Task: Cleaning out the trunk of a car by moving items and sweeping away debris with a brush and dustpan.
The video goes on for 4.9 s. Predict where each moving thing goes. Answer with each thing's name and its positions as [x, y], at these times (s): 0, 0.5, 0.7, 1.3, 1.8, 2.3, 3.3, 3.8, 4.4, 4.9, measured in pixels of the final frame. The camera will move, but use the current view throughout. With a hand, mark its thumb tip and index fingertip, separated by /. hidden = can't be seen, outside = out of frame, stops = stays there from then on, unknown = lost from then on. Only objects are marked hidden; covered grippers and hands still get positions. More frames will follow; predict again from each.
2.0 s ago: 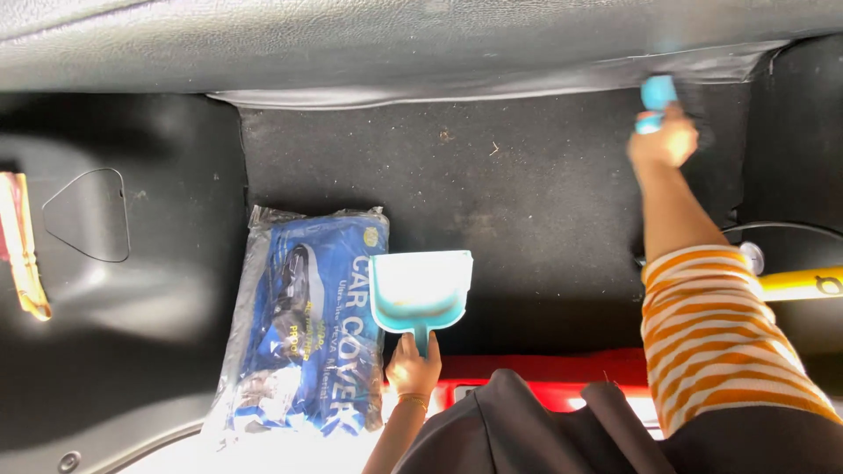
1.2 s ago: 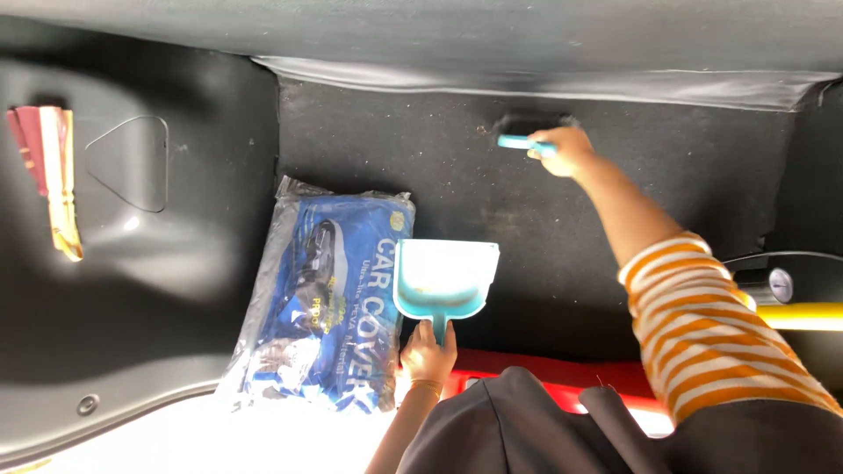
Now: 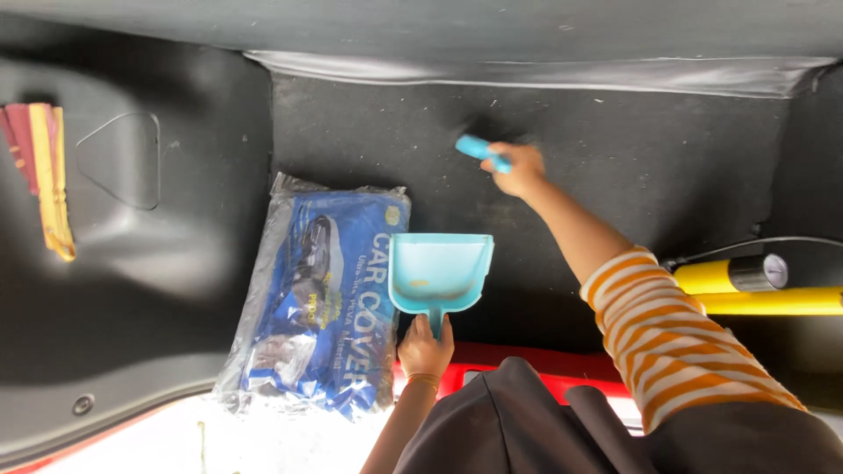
light blue hand brush: [478, 146] [547, 156] [554, 167] [697, 145] [690, 171] [657, 188] [761, 132] [669, 108] [476, 147] [484, 209]
right hand: [485, 164]/[488, 153] [554, 175]/[560, 166] [564, 186]/[567, 176] [685, 169]/[688, 164] [663, 199]/[662, 193] [632, 213]/[635, 213] [753, 138]/[734, 144] [667, 133]/[668, 121] [496, 151]/[495, 148] [498, 221]/[499, 211]

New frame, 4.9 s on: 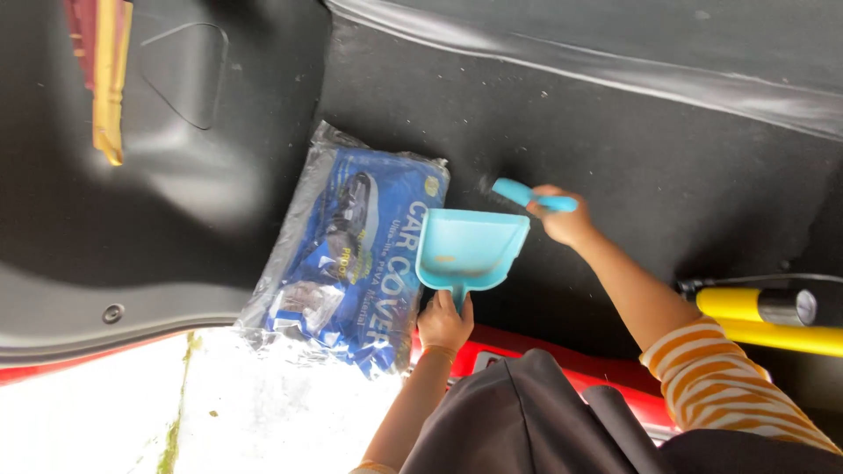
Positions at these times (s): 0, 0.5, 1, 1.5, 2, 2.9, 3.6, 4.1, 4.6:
light blue dustpan: [468, 250] [452, 256] [445, 258] [450, 250] [450, 248] [454, 243] [470, 247] [482, 248] [466, 249]
light blue hand brush: [516, 192] [576, 212] [643, 250] [650, 311] [584, 292] [756, 187] [629, 101] [661, 114] [613, 113]
left hand: [468, 297]/[450, 292] [457, 299]/[439, 297] [453, 302]/[433, 295] [458, 299]/[437, 291] [462, 296]/[441, 288] [467, 290]/[445, 287] [480, 286]/[462, 279] [484, 286]/[467, 283] [477, 288]/[459, 289]
right hand: [529, 206]/[531, 196] [576, 235]/[587, 227] [638, 270]/[642, 270] [654, 318]/[638, 316] [561, 299]/[581, 302] [706, 196]/[715, 195] [585, 132]/[598, 117] [642, 129]/[662, 113] [617, 139]/[618, 126]

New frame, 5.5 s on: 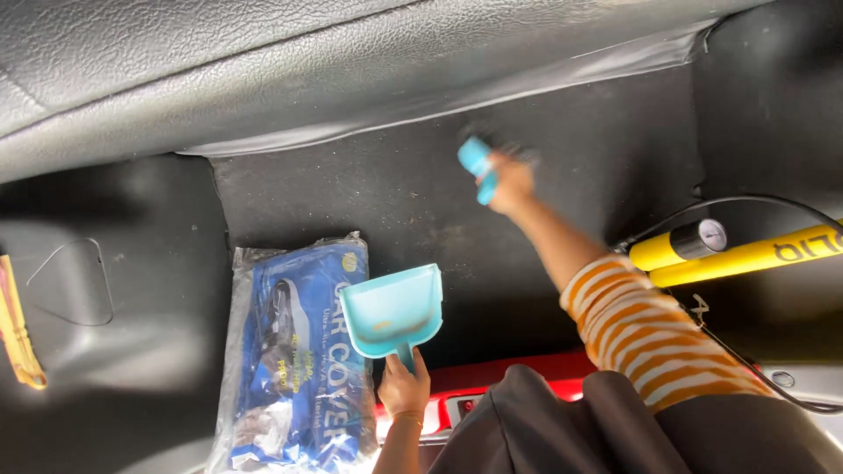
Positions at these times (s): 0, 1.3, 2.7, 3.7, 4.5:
light blue dustpan: [393, 312] [419, 332] [123, 442] outside [283, 429]
light blue hand brush: [477, 158] [522, 352] [215, 458] outside [375, 420]
blue car cover in plastic bag: [298, 358] [298, 358] [337, 349] [369, 396] hidden
left hand: [416, 349]/[398, 353] [437, 392]/[427, 376] outside/[201, 460] outside [362, 458]/[347, 438]
right hand: [490, 159]/[484, 159] [500, 368]/[514, 355] [355, 457]/[366, 437] outside unknown

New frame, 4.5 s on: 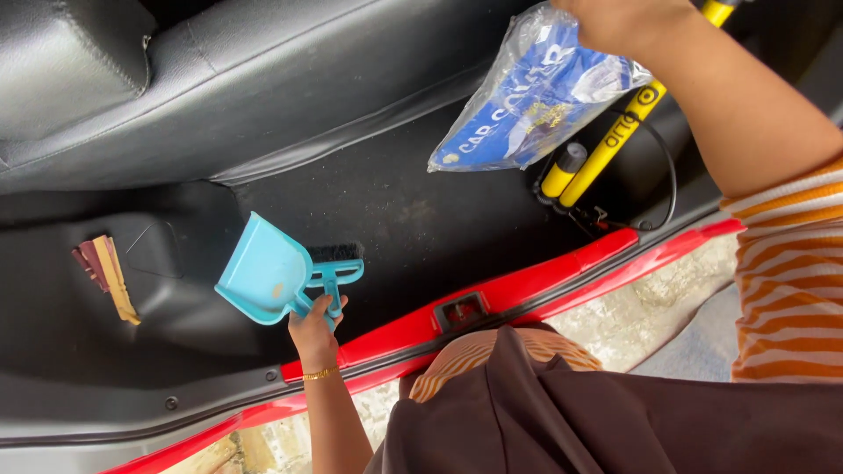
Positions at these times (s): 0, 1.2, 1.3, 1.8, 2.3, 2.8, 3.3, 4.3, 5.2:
light blue dustpan: [267, 270] [270, 266] [283, 260] [334, 266] [233, 309] [252, 305] [259, 315] [260, 316] [274, 304]
light blue hand brush: [332, 270] [338, 268] [348, 271] [388, 291] [396, 264] [418, 263] [320, 324] [318, 298] [244, 247]
left hand: [325, 295]/[316, 291] [332, 295]/[327, 290] [342, 296]/[339, 290] [373, 321]/[366, 310] [275, 342]/[266, 349] [274, 338]/[262, 348] [280, 340]/[261, 349] [279, 338]/[262, 349] [285, 331]/[272, 341]

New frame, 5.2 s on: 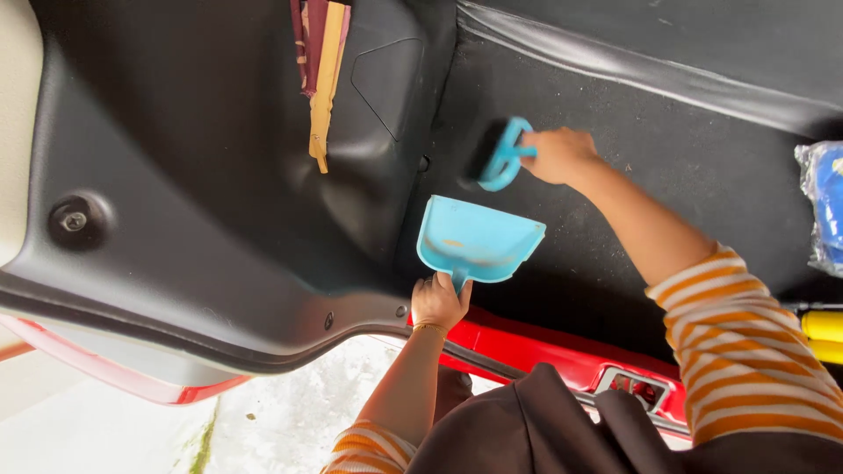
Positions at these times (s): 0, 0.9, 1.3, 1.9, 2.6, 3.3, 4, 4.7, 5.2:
light blue dustpan: [476, 241] [481, 236] [476, 241] [471, 247] [467, 249] [460, 249] [464, 253] [472, 260] [461, 260]
light blue hand brush: [502, 153] [530, 124] [518, 98] [572, 159] [650, 128] [626, 144] [623, 156] [502, 138] [536, 254]
left hand: [468, 281]/[445, 276] [468, 277]/[446, 272] [467, 282]/[445, 280] [465, 282]/[443, 280] [463, 288]/[442, 287] [462, 289]/[441, 289] [462, 292]/[441, 291] [467, 298]/[445, 298] [461, 300]/[437, 299]
right hand: [521, 166]/[521, 155] [549, 106]/[565, 98] [529, 122]/[537, 114] [600, 162]/[615, 156] [649, 162]/[665, 159] [649, 167]/[654, 169] [645, 182]/[648, 179] [518, 171]/[515, 152] [547, 278]/[544, 262]

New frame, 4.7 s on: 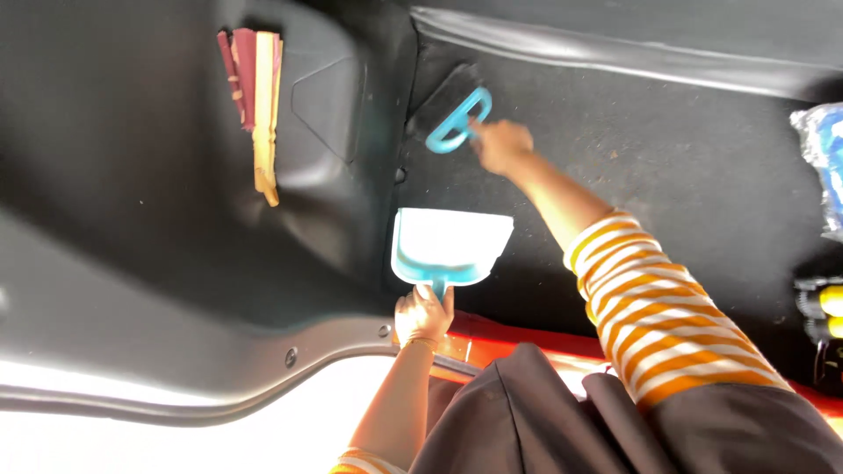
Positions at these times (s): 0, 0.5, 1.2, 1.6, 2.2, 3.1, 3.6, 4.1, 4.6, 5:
light blue dustpan: [448, 246] [436, 249] [423, 248] [414, 241] [425, 251] [425, 251] [429, 262] [425, 265] [422, 261] [422, 259]
light blue hand brush: [456, 117] [511, 230] [494, 306] [481, 309] [468, 307] [470, 286] [480, 295] [489, 303] [543, 319] [565, 307]
left hand: [448, 285]/[426, 289] [443, 288]/[419, 292] [433, 294]/[409, 296] [431, 294]/[406, 295] [433, 299]/[410, 300] [436, 297]/[413, 298] [440, 299]/[414, 301] [440, 307]/[416, 311] stops
right hand: [478, 149]/[472, 129] [525, 252]/[521, 236] [524, 311]/[511, 301] [488, 315]/[488, 304] [486, 301]/[484, 293] [465, 294]/[463, 286] [465, 234]/[465, 226] [501, 291]/[501, 285] [555, 321]/[551, 312] [580, 307]/[573, 296]

